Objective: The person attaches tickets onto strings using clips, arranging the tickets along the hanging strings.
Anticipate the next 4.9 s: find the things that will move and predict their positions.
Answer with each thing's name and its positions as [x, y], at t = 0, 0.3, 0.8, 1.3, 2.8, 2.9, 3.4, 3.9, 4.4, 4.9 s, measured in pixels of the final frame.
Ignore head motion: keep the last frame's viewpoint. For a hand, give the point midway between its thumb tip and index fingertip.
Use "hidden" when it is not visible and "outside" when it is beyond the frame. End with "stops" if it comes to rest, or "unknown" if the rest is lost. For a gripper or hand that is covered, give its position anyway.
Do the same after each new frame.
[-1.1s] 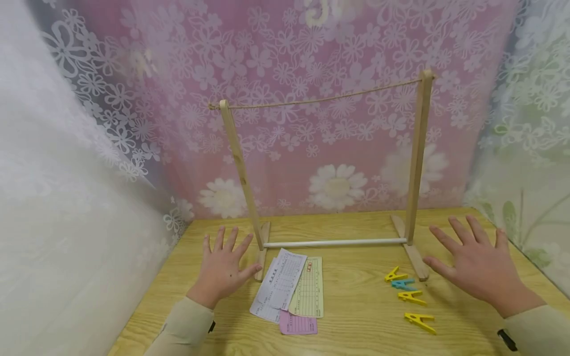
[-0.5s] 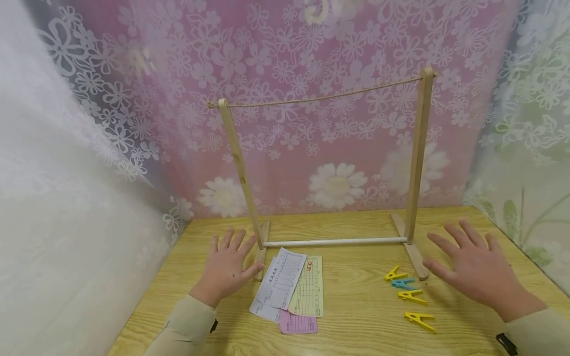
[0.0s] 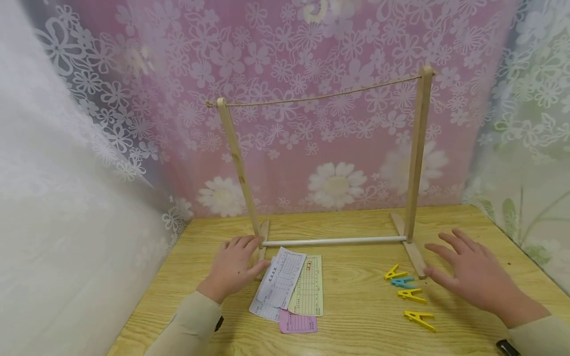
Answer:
white paper ticket: [285, 278] [285, 278] [285, 278] [283, 277] [282, 277] [282, 276] [278, 272] [279, 270] [290, 265] [301, 249]
yellow clothespin: [419, 318] [419, 318] [419, 318] [419, 318] [419, 318] [419, 318] [420, 316] [420, 306] [415, 288] [413, 271]
left hand: [273, 249] [278, 247] [285, 251] [286, 255] [282, 263] [281, 261] [279, 255] [277, 256] [285, 251] [297, 234]
right hand: [430, 258] [425, 263] [422, 274] [426, 291] [428, 321] [427, 319] [428, 316] [425, 302] [423, 281] [419, 265]

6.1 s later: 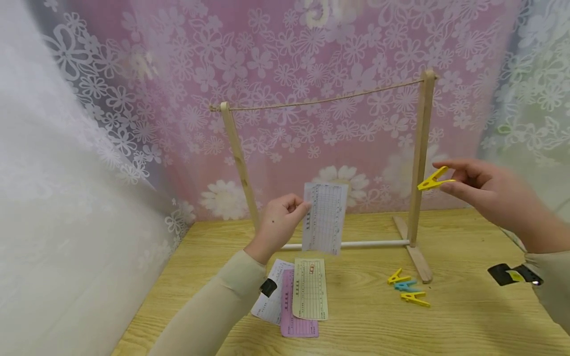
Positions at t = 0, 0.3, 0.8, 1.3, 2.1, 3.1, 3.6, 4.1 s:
white paper ticket: [324, 218] [328, 210] [340, 196] [359, 181] [379, 148] [392, 139] [389, 136] [395, 131]
yellow clothespin: [433, 181] [436, 157] [430, 127] [424, 79] [406, 80] [402, 90] [402, 85] [400, 84]
left hand: [314, 209] [318, 202] [329, 188] [346, 172] [366, 140] [381, 131] [382, 133] [371, 146]
right hand: [441, 176] [446, 153] [440, 121] [440, 79] [416, 74] [410, 84] [409, 82] [417, 83]

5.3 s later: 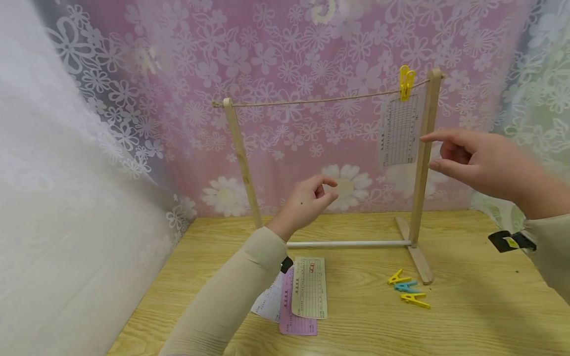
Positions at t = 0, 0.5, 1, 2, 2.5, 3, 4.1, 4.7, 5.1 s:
left hand: [344, 190] [329, 212] [316, 226] [306, 251] [305, 260] [307, 266] [302, 269] [303, 267] [300, 260]
right hand: [429, 155] [422, 185] [420, 207] [414, 239] [414, 255] [407, 267] [400, 271] stops

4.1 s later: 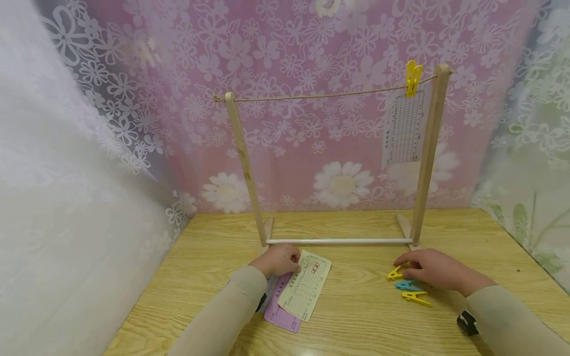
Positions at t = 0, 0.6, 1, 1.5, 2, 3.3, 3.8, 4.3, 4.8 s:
yellow paper ticket: [305, 285] [307, 287] [308, 280] [311, 272] [313, 251] [325, 217] [329, 207] [331, 190] [339, 174]
yellow clothespin: [395, 274] [396, 272] [397, 271] [396, 265] [396, 246] [396, 202] [397, 179] [395, 149] [387, 104]
left hand: [303, 267] [304, 265] [301, 258] [302, 252] [299, 240] [310, 207] [313, 197] [315, 178] [323, 161]
right hand: [401, 269] [404, 270] [404, 270] [406, 263] [402, 244] [403, 199] [405, 174] [403, 145] [399, 99]

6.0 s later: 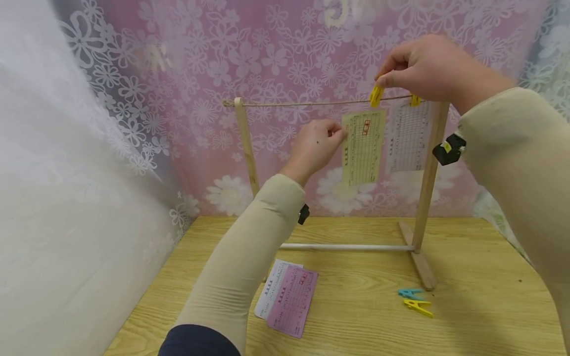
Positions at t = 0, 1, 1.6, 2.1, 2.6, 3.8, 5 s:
left hand: [351, 137] [351, 139] [344, 152] [339, 169] [328, 192] [303, 246] [298, 274]
right hand: [386, 84] [387, 92] [404, 111] [408, 139] [405, 168] [416, 241] [423, 286]

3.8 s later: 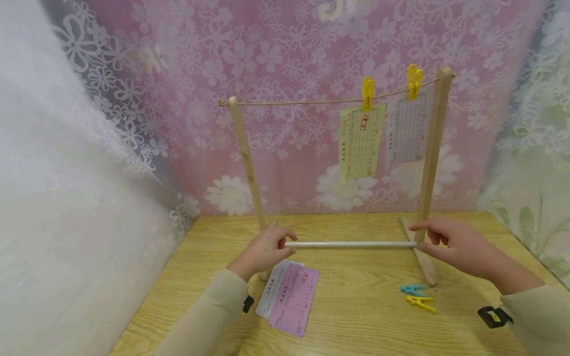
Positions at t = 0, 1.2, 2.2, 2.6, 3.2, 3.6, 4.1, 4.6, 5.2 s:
pink paper ticket: [294, 300] [294, 300] [295, 298] [294, 298] [295, 296] [296, 286] [301, 275] [302, 260] [300, 235]
blue clothespin: [411, 290] [411, 290] [410, 282] [412, 282] [412, 276] [410, 264] [404, 255] [402, 245] [394, 224]
left hand: [303, 244] [299, 273] [297, 277] [294, 280] [291, 274] [290, 266] [291, 257] [292, 246] [290, 224]
right hand: [417, 238] [425, 283] [417, 281] [419, 280] [420, 275] [415, 260] [412, 251] [412, 241] [406, 219]

